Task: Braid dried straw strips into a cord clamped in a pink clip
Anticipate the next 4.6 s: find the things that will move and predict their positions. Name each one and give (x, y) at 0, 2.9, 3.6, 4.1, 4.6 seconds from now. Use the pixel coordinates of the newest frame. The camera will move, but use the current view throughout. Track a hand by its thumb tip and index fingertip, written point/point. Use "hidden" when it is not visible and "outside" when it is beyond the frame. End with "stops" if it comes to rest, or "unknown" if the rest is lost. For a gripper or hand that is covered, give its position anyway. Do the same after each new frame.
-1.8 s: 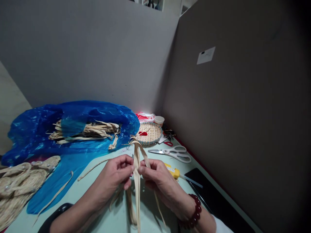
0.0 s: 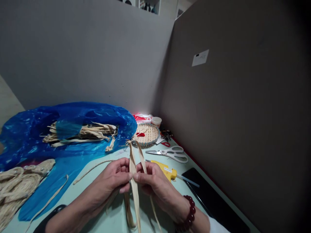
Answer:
braided straw cord: (127, 201) (127, 201) (124, 184) (124, 184) (126, 182)
flat dried straw strip: (134, 181) (80, 176) (168, 216) (133, 184) (138, 179)
dried straw strip with curled tip: (144, 166) (187, 169) stops
left hand: (140, 172)/(140, 171) (101, 177)/(103, 174) (123, 187)/(121, 187) (120, 188)/(120, 194) (128, 185)/(127, 188)

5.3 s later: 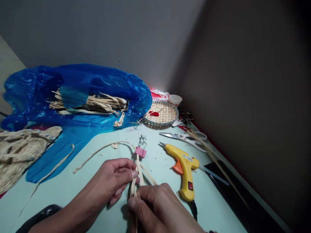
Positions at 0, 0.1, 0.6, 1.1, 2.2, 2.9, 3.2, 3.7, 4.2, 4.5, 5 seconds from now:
flat dried straw strip: (136, 194) (139, 211) (140, 220) (134, 218) (118, 208) (116, 213) (115, 212) (115, 215) outside (122, 232) (139, 218)
left hand: (141, 169)/(138, 173) (140, 169)/(138, 174) (143, 171)/(139, 179) (141, 170)/(138, 176) (141, 171)/(134, 183) (140, 172)/(135, 180) (140, 172)/(135, 178) (140, 177)/(134, 175) (135, 175)/(136, 160) (135, 181)/(140, 157) (133, 169)/(130, 160)
right hand: (131, 195)/(132, 221) (133, 190)/(137, 219) (136, 191)/(139, 216) (138, 191)/(151, 217) (141, 168)/(143, 175) (140, 169)/(145, 179) (141, 167)/(144, 176) (137, 171)/(138, 180) (132, 173)/(134, 181) (135, 174)/(135, 180) (139, 172)/(144, 178)

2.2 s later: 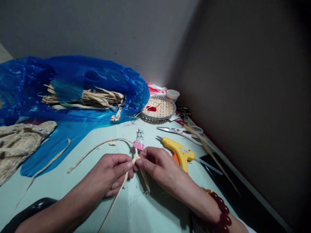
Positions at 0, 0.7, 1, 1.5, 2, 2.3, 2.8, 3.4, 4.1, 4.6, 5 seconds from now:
flat dried straw strip: (116, 197) (114, 202) (113, 201) (113, 204) (110, 228) (120, 219) (136, 204) (136, 205) (137, 207) (134, 208) (134, 226)
left hand: (138, 162)/(132, 174) (137, 164)/(132, 172) (137, 164)/(132, 170) (137, 168)/(131, 166) (132, 166)/(133, 153) (133, 172)/(137, 149) (131, 160)/(127, 152) (142, 163)/(137, 167) (142, 162)/(138, 176) (140, 160)/(136, 172) (138, 159)/(136, 172)
right hand: (138, 160)/(141, 167) (137, 161)/(142, 170) (139, 159)/(141, 167) (135, 163)/(135, 171) (130, 164)/(131, 172) (132, 165)/(132, 171) (137, 163)/(141, 168) (138, 164)/(141, 161) (142, 165)/(142, 168) (142, 172)/(141, 181) (140, 188)/(132, 186)

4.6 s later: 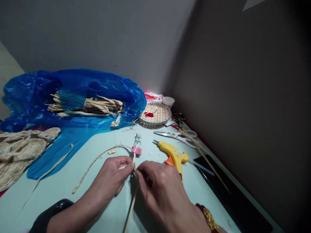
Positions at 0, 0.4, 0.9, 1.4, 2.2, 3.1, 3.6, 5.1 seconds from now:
braided straw cord: (134, 161) (133, 159) (131, 161) (128, 160) (125, 155) (127, 159) (128, 158) (130, 160)
pink binder clip: (137, 151) (137, 151) (134, 150) (132, 148) (131, 146) (132, 148) (132, 148) (135, 149)
flat dried straw strip: (131, 206) (131, 222) (133, 217) (144, 212) (150, 206) (144, 221) hidden (128, 177)
left hand: (138, 162)/(133, 173) (135, 161)/(133, 173) (135, 163)/(133, 174) (131, 162)/(126, 169) (127, 160)/(120, 164) (129, 160)/(129, 170) (131, 161)/(129, 169) (132, 163)/(131, 171)
right hand: (139, 172)/(138, 181) (137, 188)/(130, 186) (131, 169)/(132, 179) (136, 167)/(135, 165) (158, 171)/(155, 175) (148, 188)/(146, 200) (140, 198)/(139, 205) (136, 169)/(136, 166)

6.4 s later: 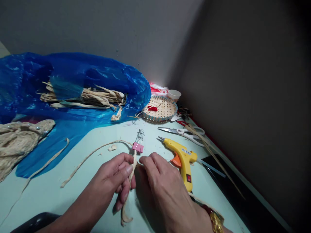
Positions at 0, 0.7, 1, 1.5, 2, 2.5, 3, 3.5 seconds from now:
flat dried straw strip: (140, 163) (191, 175) (187, 175) (184, 180) (187, 179) (192, 176) (142, 174) hidden
left hand: (136, 162)/(134, 166) (139, 163)/(135, 164) (136, 164)/(131, 167) (126, 172)/(126, 180) (125, 197)/(142, 186) (141, 166)/(136, 171) (142, 166)/(138, 175) (142, 165)/(135, 174)
right hand: (148, 173)/(142, 174) (142, 176)/(141, 179) (138, 169)/(140, 178) (134, 166)/(136, 174) (137, 169)/(137, 175) (140, 167)/(140, 172) (147, 167)/(145, 179) (146, 181)/(140, 184)

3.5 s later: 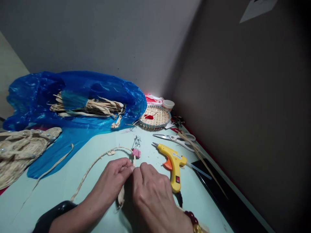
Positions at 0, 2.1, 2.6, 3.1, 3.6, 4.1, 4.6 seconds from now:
flat dried straw strip: hidden hidden hidden (123, 188) (119, 198) (117, 211) (117, 211)
dried straw strip with curled tip: hidden (190, 132) (214, 129) (183, 137) (160, 158) (153, 172) (189, 121)
long dried straw strip: hidden (192, 129) (184, 186) (184, 186) (184, 186) (184, 186) (150, 146)
right hand: (140, 181)/(134, 183) (199, 140)/(194, 143) (226, 116)/(231, 112) (183, 137)/(183, 138) (165, 167)/(169, 177) (163, 179)/(167, 186) (197, 135)/(199, 138)

